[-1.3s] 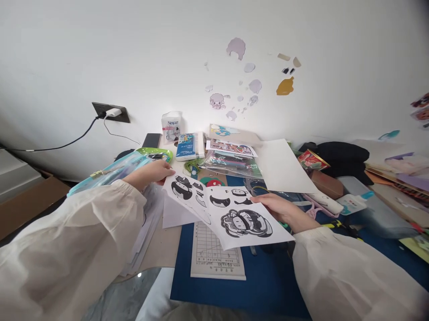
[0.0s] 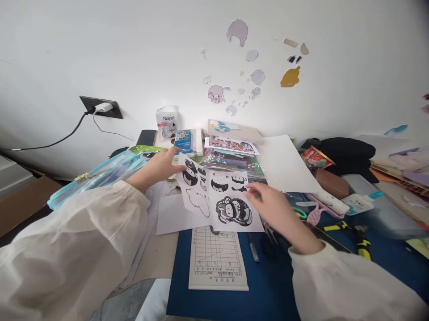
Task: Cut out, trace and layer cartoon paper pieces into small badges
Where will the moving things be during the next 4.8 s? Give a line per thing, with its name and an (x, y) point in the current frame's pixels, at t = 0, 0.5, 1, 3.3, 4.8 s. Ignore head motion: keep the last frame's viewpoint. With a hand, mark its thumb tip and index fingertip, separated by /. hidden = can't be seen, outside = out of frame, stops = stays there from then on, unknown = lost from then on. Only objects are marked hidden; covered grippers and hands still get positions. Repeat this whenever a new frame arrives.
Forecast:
left hand: (187, 169)/(181, 154) (179, 183)/(184, 176) (180, 187)/(183, 179) (184, 190)/(184, 179) (185, 189)/(184, 179)
right hand: (242, 196)/(241, 192) (194, 233)/(191, 213) (194, 191)/(193, 179) (256, 208)/(239, 206) (252, 222)/(246, 219)

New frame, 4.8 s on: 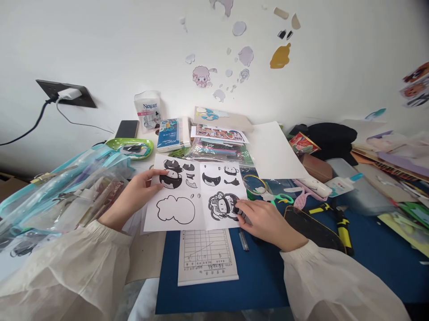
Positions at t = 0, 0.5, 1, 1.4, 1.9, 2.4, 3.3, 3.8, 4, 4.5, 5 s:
dark cartoon dress cutout: (234, 207) (235, 206) (236, 205) (234, 207) (234, 207) (244, 206) (245, 201) (246, 196) (247, 195) (255, 190) (238, 209)
right hand: (241, 213)/(235, 210) (244, 210)/(239, 210) (245, 208)/(242, 209) (244, 213)/(239, 214) (243, 215)/(237, 216) (245, 209)/(241, 211) (249, 198)/(248, 203) (252, 193)/(251, 197) (252, 192)/(252, 196) (260, 197)/(259, 196) (243, 221)/(240, 220)

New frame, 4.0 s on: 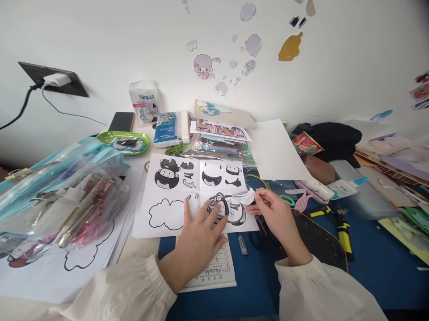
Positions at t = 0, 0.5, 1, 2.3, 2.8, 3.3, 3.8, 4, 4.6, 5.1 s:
dark cartoon dress cutout: (247, 197) (257, 193) (238, 214) (162, 218) (165, 217) stops
light gray cartoon hair cutout: (218, 202) (218, 202) (218, 202) (218, 202) (218, 202) (218, 202) (218, 202) (218, 202) (216, 211) (216, 214)
left hand: (229, 235)/(228, 218) (229, 236)/(228, 217) (218, 231)/(219, 214) (157, 221)/(160, 209) (162, 222)/(160, 207) (161, 220)/(157, 206) stops
right hand: (253, 194)/(253, 198) (262, 200)/(260, 199) (244, 226)/(241, 226) (169, 231)/(164, 229) (163, 251)/(162, 221) (242, 208)/(238, 208) (226, 217)/(222, 207) (224, 216)/(221, 206) (222, 218)/(219, 206) (222, 208)/(218, 206)

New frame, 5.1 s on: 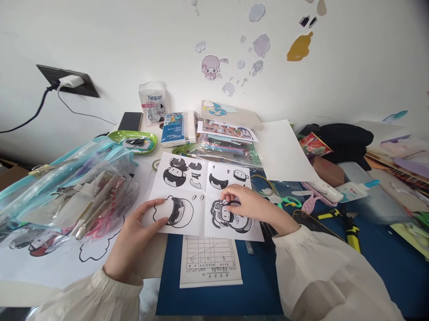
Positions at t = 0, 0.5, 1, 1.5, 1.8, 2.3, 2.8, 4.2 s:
light gray cartoon hair cutout: (223, 212) (223, 212) (228, 217) (227, 216) (230, 217) (230, 216) (228, 217) (209, 222)
left hand: (169, 214)/(164, 201) (169, 215)/(165, 201) (169, 214)/(165, 201) (206, 224)/(214, 216) (227, 216)/(230, 220) (221, 214)/(224, 216) (212, 219)/(219, 224) (212, 216)/(204, 227)
right hand: (228, 207)/(225, 205) (231, 205)/(231, 209) (240, 216)/(238, 220) (239, 219)/(234, 222) (240, 218)/(236, 225) (244, 222)/(240, 232) (248, 223)/(243, 231) (227, 215)/(224, 217)

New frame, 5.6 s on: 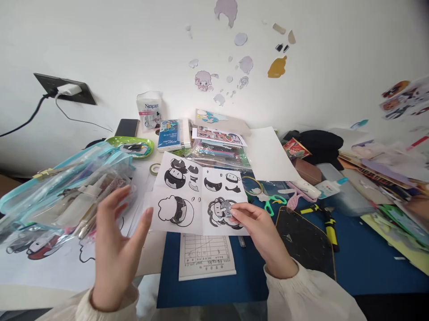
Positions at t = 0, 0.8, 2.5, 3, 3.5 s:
folded sheet printed with cartoon figures: (202, 196) (217, 215) (206, 181) hidden hidden
light gray cartoon hair cutout: (227, 210) (251, 212) (267, 185) (255, 188) (248, 190)
left hand: (156, 208)/(140, 189) (231, 255)/(222, 233) (195, 170)/(195, 173) unknown
right hand: (231, 209)/(230, 210) (256, 211)/(254, 208) (273, 187)/(271, 183) (261, 189)/(258, 188) (254, 191)/(249, 191)

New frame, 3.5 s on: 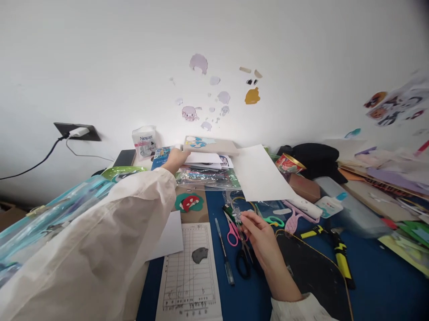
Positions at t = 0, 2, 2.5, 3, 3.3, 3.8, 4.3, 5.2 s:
small blank white paper: (169, 236) (143, 160) (170, 158) stops
light gray cartoon hair cutout: (237, 215) (184, 250) (184, 250) (184, 250) (184, 250) (186, 249) stops
right hand: (241, 216)/(238, 216) (197, 231)/(195, 238) (201, 223)/(200, 235) (208, 221)/(206, 229) (212, 221)/(212, 220) (207, 228)/(206, 236) (206, 232)/(206, 237) (196, 248)/(195, 256)

